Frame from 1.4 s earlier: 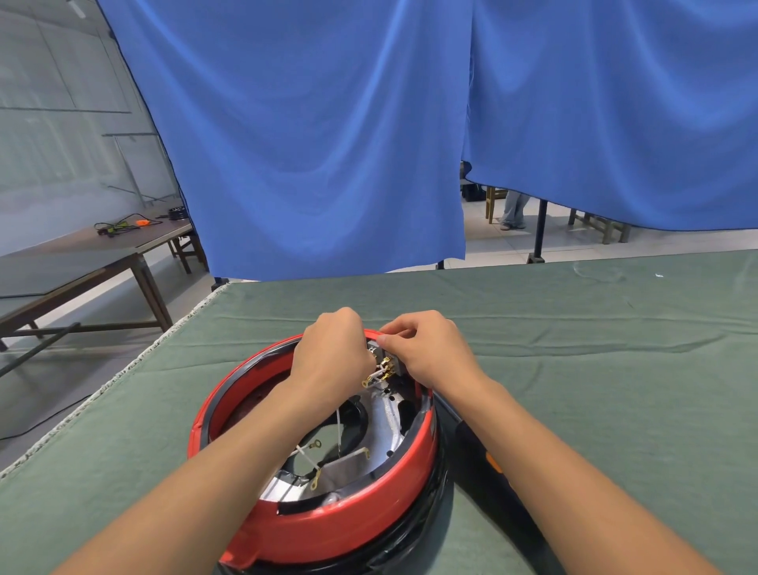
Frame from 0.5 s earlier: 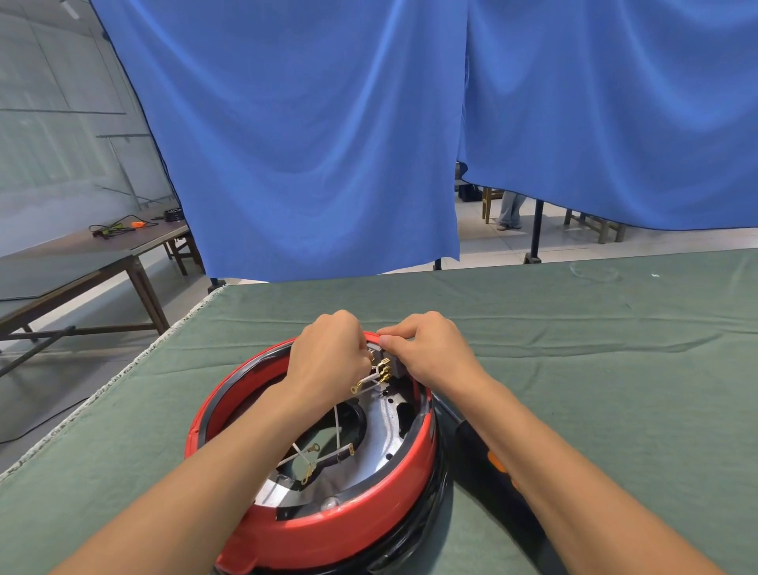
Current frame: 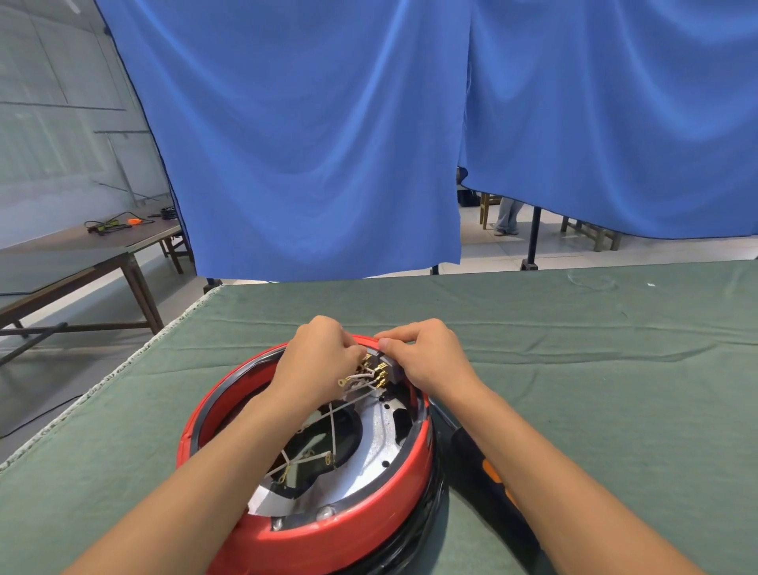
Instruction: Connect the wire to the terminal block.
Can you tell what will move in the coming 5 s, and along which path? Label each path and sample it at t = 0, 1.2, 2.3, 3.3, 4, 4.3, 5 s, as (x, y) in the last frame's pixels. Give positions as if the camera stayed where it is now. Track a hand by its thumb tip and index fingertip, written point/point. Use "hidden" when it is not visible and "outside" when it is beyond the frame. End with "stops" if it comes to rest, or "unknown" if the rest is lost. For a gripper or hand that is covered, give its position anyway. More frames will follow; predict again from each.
white wire with brass terminals: (332, 424) hidden (288, 451) stops
left hand: (358, 347)/(342, 372) (342, 347)/(335, 374) (338, 360)/(342, 374) (338, 355)/(346, 370) (342, 351)/(351, 360) (343, 357)/(351, 371) (334, 348)/(345, 366)
right hand: (381, 336)/(372, 338) (380, 335)/(371, 339) (381, 335)/(368, 332) (381, 333)/(368, 329) (378, 333)/(365, 329) (369, 332)/(353, 333) (366, 329)/(352, 333)

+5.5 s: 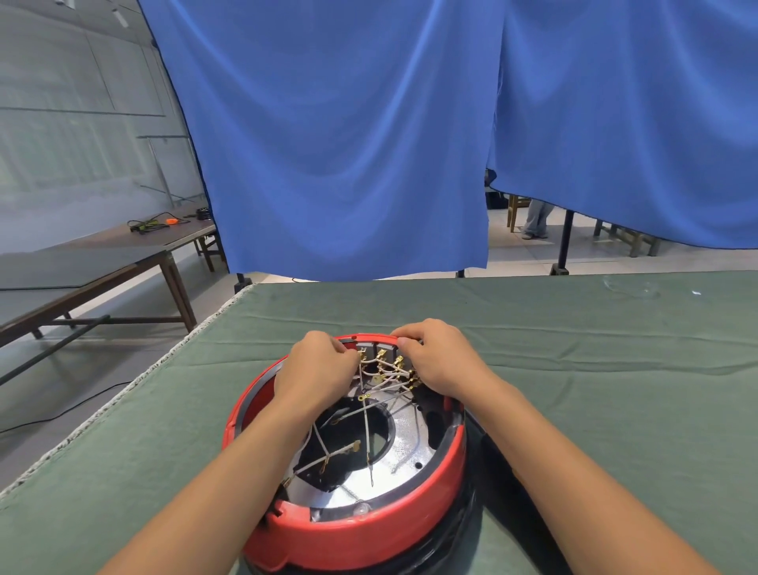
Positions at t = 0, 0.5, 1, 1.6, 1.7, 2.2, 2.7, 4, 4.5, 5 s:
white wire with brass terminals: (320, 439) (319, 439) (319, 441) (321, 442) (322, 441) (322, 438) (312, 405) (331, 360) (342, 351) (329, 354)
left hand: (350, 353)/(351, 377) (364, 348)/(362, 371) (361, 355)/(364, 372) (362, 349)/(363, 363) (361, 349)/(363, 363) (363, 349)/(365, 363) (362, 359)/(357, 361) (325, 355)/(322, 366) (336, 342)/(329, 350) (306, 343)/(331, 354)
right hand: (399, 331)/(384, 338) (399, 330)/(385, 333) (399, 330)/(386, 334) (399, 334)/(383, 339) (400, 334)/(381, 335) (388, 338)/(361, 339) (393, 342)/(366, 346) (406, 341)/(384, 325) (380, 335)/(368, 342) (330, 408)/(347, 416)

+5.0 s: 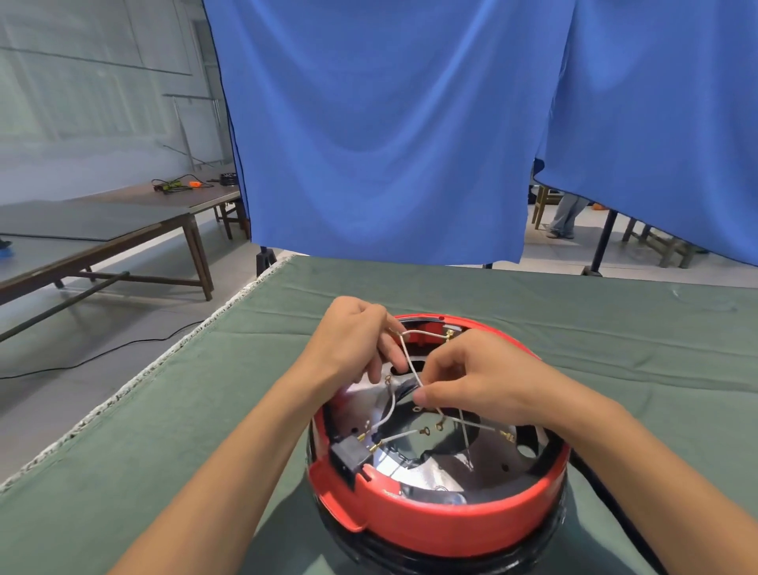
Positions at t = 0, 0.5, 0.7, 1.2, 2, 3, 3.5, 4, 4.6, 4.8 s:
white wire with brass terminals: (404, 337) (400, 342) (394, 337) (393, 336) (414, 326) (405, 313) (405, 313) (400, 316) (370, 324) (364, 330)
left hand: (376, 322)/(402, 336) (393, 329)/(395, 349) (393, 324)/(398, 339) (393, 320)/(398, 337) (429, 290)/(412, 345) (415, 316)/(413, 346) (414, 317)/(420, 347) (409, 317)/(410, 352) (368, 345)/(348, 374) (365, 344)/(340, 382)
right hand: (407, 395)/(425, 406) (407, 370)/(417, 399) (417, 352)/(416, 391) (415, 437)/(432, 449) (408, 331)/(411, 355) (414, 364)/(412, 379) (420, 373)/(426, 380) (421, 368)/(416, 372) (386, 394)/(383, 368) (368, 409)/(362, 398)

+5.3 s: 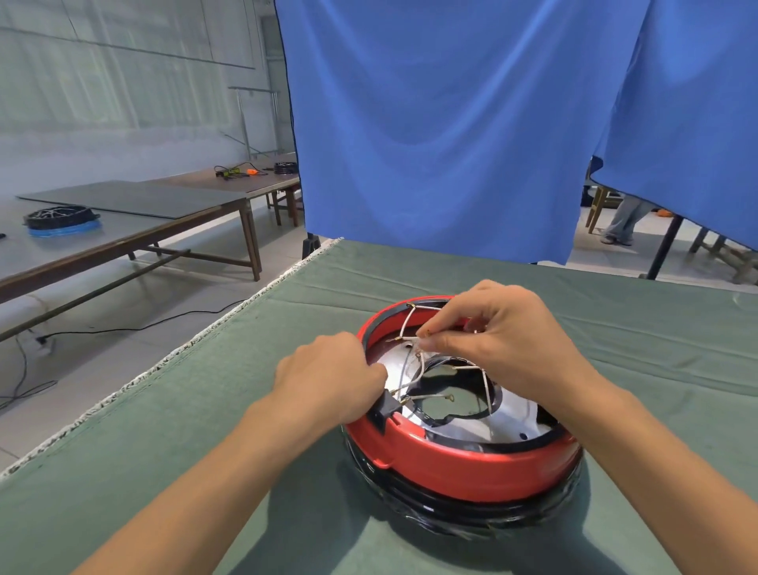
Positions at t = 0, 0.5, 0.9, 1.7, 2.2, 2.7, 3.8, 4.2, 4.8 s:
round red and black appliance housing: (467, 410) (485, 445) (493, 443) (492, 443) (495, 442) (502, 436) (494, 428) stops
white wire with brass terminals: (410, 318) (420, 373) (421, 338) (440, 359) (418, 363) (527, 341) (429, 340) (424, 342) (419, 362)
left hand: (371, 360)/(347, 373) (418, 338)/(423, 323) (417, 331)/(425, 323) (416, 329)/(422, 325) (414, 331)/(422, 324) (415, 330)/(423, 324) (423, 331)/(437, 337) (416, 335)/(422, 343) (417, 360)/(422, 366)
right hand: (411, 344)/(417, 336) (412, 383)/(417, 379) (422, 353)/(413, 346) (424, 350)/(424, 362) (418, 359)/(421, 365) (406, 360)/(400, 364) (418, 348)/(423, 352) (422, 353)/(421, 354) (415, 362)/(418, 366)

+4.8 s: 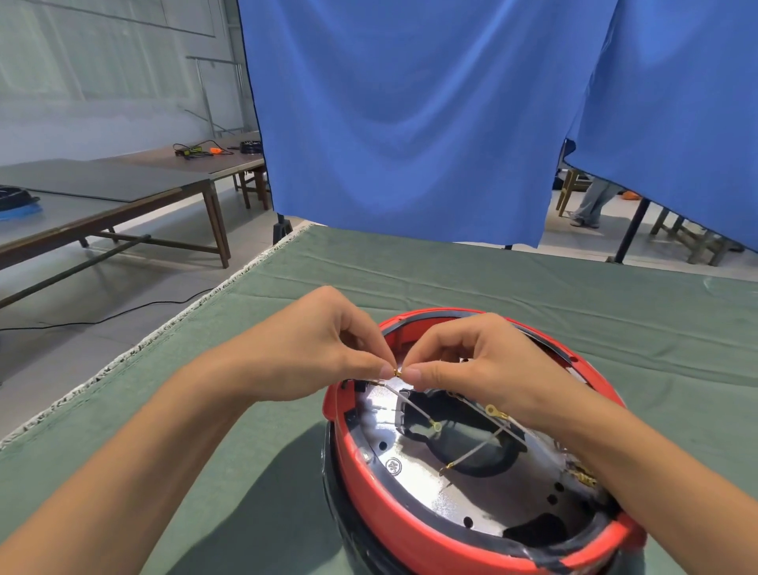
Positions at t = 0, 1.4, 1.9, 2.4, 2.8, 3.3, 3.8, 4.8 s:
round red and black appliance housing: (481, 448) (485, 442) (487, 445) (483, 451) (482, 453) (481, 452) (480, 461) (444, 341)
white wire with brass terminals: (399, 371) (494, 334) (495, 334) (493, 332) (498, 338) (499, 342) (443, 362) (462, 273)
left hand: (396, 368)/(403, 375) (381, 321)/(347, 345) (380, 319)/(350, 345) (377, 320)/(347, 344) (378, 319)/(347, 345) (377, 316)/(346, 347) (391, 336)/(342, 356) (360, 294)/(347, 339)
right hand: (394, 371)/(397, 376) (388, 374)/(385, 379) (384, 372)/(380, 377) (386, 374)/(381, 381) (386, 371)/(374, 373) (379, 367)/(378, 372) (442, 347)/(439, 354) (457, 299)/(471, 319)

